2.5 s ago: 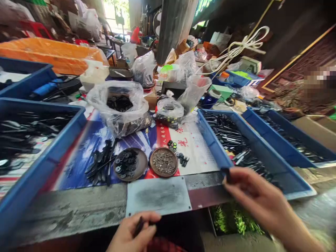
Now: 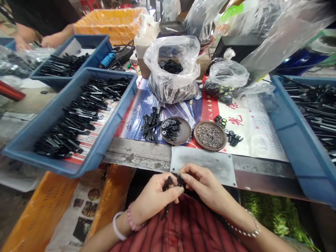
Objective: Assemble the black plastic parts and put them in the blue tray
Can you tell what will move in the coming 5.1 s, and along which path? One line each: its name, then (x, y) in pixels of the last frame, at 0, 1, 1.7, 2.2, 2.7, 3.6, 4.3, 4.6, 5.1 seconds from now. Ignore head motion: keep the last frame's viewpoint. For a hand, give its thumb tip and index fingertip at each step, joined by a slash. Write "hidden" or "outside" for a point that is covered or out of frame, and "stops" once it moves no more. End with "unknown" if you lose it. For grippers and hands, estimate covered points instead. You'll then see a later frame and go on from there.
long black plastic arm with round end: (175, 192) (169, 206) (169, 195) (178, 182) (179, 184) (182, 186) (190, 180) (183, 178) (183, 179)
black plastic disc: (180, 180) (181, 184) (179, 180) (179, 180) (180, 182) (183, 185) (191, 179) (184, 177) (185, 178)
round black cap with stem: hidden hidden hidden hidden hidden (236, 144) (196, 181) (198, 172) (194, 175)
left hand: (183, 188)/(177, 190) (185, 192)/(178, 196) (174, 180)/(172, 184) (183, 185)/(176, 184) (187, 184)/(183, 192) (190, 185)/(183, 190) (195, 179)/(189, 185) (188, 178)/(183, 183) (189, 179)/(184, 184)
right hand: (180, 173)/(180, 181) (180, 176)/(183, 185) (181, 173)/(184, 184) (180, 175)/(182, 184) (185, 184)/(180, 184) (239, 145)/(236, 145) (192, 189)/(187, 180) (197, 171)/(195, 165) (198, 165)/(196, 168)

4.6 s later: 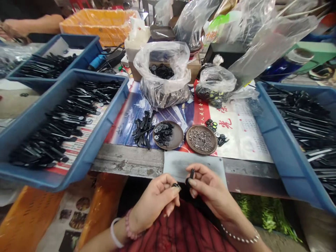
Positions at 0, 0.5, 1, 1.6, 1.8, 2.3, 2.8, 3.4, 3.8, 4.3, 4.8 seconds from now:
round black cap with stem: (190, 178) (187, 182) (184, 183) (179, 186) (180, 187) (180, 183) (181, 181) (180, 183) (179, 182) (178, 183) (178, 179)
small metal screw: hidden hidden hidden hidden hidden hidden hidden hidden (205, 135) (203, 137) (204, 156)
left hand: (180, 186)/(175, 191) (181, 187)/(176, 192) (183, 189)/(178, 193) (182, 189)/(178, 177) (183, 190)/(179, 174) (183, 186)/(181, 177) (183, 185)/(183, 181) (182, 186)/(180, 190) (182, 186)/(179, 189) (182, 187)/(180, 189) (181, 184)/(179, 185)
right hand: (189, 179)/(187, 171) (190, 172)/(189, 175) (188, 172)/(188, 175) (182, 177)/(181, 183) (183, 177)/(181, 184) (184, 171)/(182, 179) (190, 167)/(187, 169) (205, 140)/(204, 144) (206, 136)/(207, 141) (201, 136)/(205, 141) (202, 153)/(205, 158)

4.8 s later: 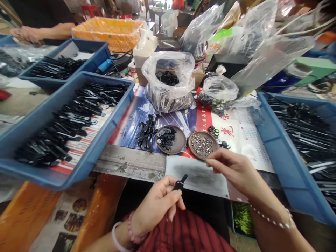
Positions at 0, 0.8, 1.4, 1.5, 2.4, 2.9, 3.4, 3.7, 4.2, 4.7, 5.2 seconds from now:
long black plastic arm with round end: (175, 188) (172, 195) (178, 200) (180, 202) (177, 200) (176, 199) (179, 196) (178, 196) (170, 198) (168, 185) (172, 178)
round black cap with stem: (180, 184) (181, 187) (186, 193) (189, 195) (181, 199) (179, 198) (185, 193) (188, 193) (179, 194) (174, 182) (177, 175)
small metal screw: (207, 162) (178, 193) (185, 194) hidden hidden hidden hidden hidden hidden hidden hidden
black knob with green ring: hidden hidden hidden hidden hidden hidden hidden hidden (212, 127) (212, 132) (183, 174)
left hand: (183, 188)/(181, 190) (180, 196)/(183, 194) (185, 204)/(187, 201) (189, 204)/(190, 203) (184, 198)/(188, 205) (181, 198)/(180, 198) (181, 196)/(187, 189) (183, 199)/(186, 199) (181, 198)/(179, 202) (177, 185)/(175, 187) (178, 179)/(176, 178)
right hand: (205, 159)/(207, 164) (179, 193)/(184, 201) (183, 199)/(187, 188) (188, 196)/(189, 190) (183, 189)/(186, 197) (180, 189)/(184, 197) (185, 180)/(193, 190) (195, 180)/(196, 188) (217, 127)/(212, 126) (212, 136)/(207, 135) (189, 176)/(183, 172)

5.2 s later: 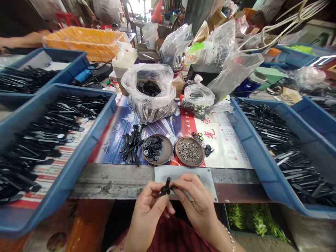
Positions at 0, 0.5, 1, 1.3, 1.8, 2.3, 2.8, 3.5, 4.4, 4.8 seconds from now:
long black plastic arm with round end: (161, 193) (164, 192) (164, 193) (162, 195) (167, 203) (166, 197) (167, 204) (165, 197) stops
round black cap with stem: (166, 189) (168, 187) (168, 188) (167, 189) (174, 197) (169, 191) (172, 197) (170, 191) (169, 189) (168, 189)
black knob with green ring: (172, 188) (172, 189) (171, 195) (168, 196) (168, 197) (168, 198) hidden hidden hidden hidden
left hand: (168, 193)/(166, 191) (171, 192)/(168, 192) (167, 196)/(169, 192) (165, 198)/(167, 190) (168, 205)/(174, 200) (168, 199)/(171, 193) (169, 205)/(173, 203) (164, 201)/(169, 199) stops
right hand: (178, 188)/(172, 185) (178, 192)/(169, 181) (174, 195)/(171, 188) (171, 194)/(168, 187) (179, 192)/(177, 209) (172, 194)/(174, 202) (174, 197)/(173, 208) (165, 196)/(170, 207) (169, 190)/(168, 204) (167, 190)/(163, 206)

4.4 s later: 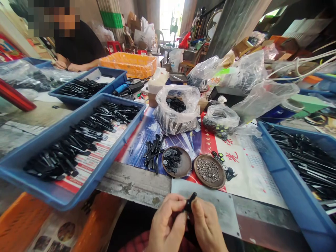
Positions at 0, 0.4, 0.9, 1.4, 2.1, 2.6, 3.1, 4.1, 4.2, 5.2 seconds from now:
long black plastic arm with round end: (185, 209) (183, 209) (181, 211) (189, 210) (186, 214) (184, 219) (185, 219) (188, 213) (189, 213) (192, 226)
round black cap with stem: (190, 203) (189, 202) (190, 203) (195, 204) (191, 207) (192, 210) (194, 211) (193, 207) (194, 207) (200, 217)
left hand: (183, 212)/(189, 211) (183, 211)/(189, 210) (182, 213)/(189, 210) (186, 215)/(194, 212) (184, 218)/(190, 216) (183, 220)/(190, 218) (186, 220)/(192, 218) (187, 214)/(192, 215) (187, 215)/(193, 216) (190, 228)/(197, 227)
right hand: (192, 203)/(187, 218) (189, 202)/(182, 220) (189, 210)/(181, 214) (190, 208)/(194, 204) (195, 212)/(191, 224) (194, 211)/(191, 222) (196, 212)/(195, 223) (190, 214)/(189, 200) (191, 214)/(191, 199) (208, 213)/(201, 225)

